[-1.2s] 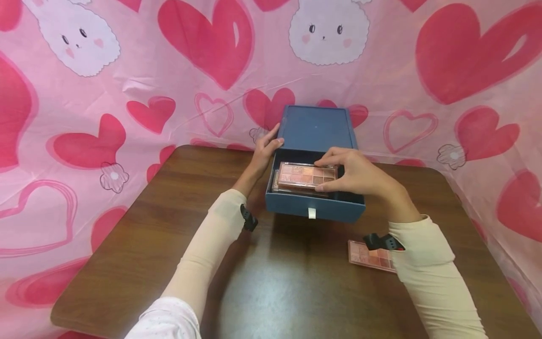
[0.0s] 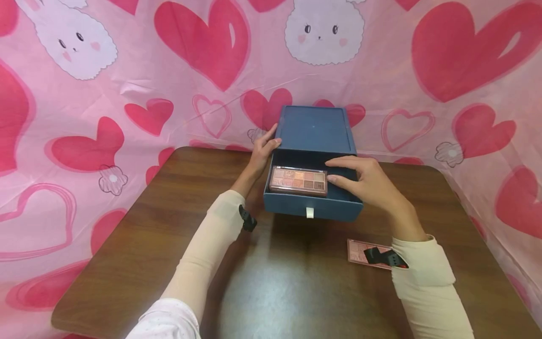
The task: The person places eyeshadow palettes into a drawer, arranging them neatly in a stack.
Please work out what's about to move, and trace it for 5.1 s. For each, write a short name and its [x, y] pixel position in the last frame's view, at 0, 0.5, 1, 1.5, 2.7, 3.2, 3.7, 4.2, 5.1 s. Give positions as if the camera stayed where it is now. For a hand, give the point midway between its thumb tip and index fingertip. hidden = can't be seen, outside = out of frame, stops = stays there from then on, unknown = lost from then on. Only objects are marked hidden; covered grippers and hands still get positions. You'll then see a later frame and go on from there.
clear-cased eyeshadow palette: [373, 255] [373, 255] [373, 255] [373, 254] [373, 247] [381, 230] [394, 211] [407, 196] [362, 172]
right hand: [330, 173] [371, 177] [377, 229] [382, 258] [385, 254] [394, 237] [409, 219] [428, 204] [377, 177]

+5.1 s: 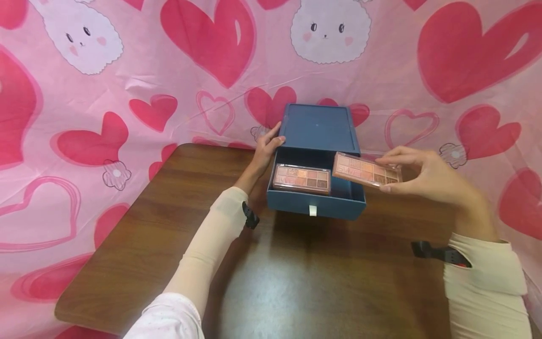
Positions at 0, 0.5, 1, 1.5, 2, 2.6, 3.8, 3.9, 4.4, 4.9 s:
clear-cased eyeshadow palette: [367, 171] [332, 169] [310, 171] [302, 172] stops
right hand: [382, 176] [345, 173] [321, 174] [314, 173] [330, 162] [323, 210] [305, 213] [304, 213] [307, 206] unknown

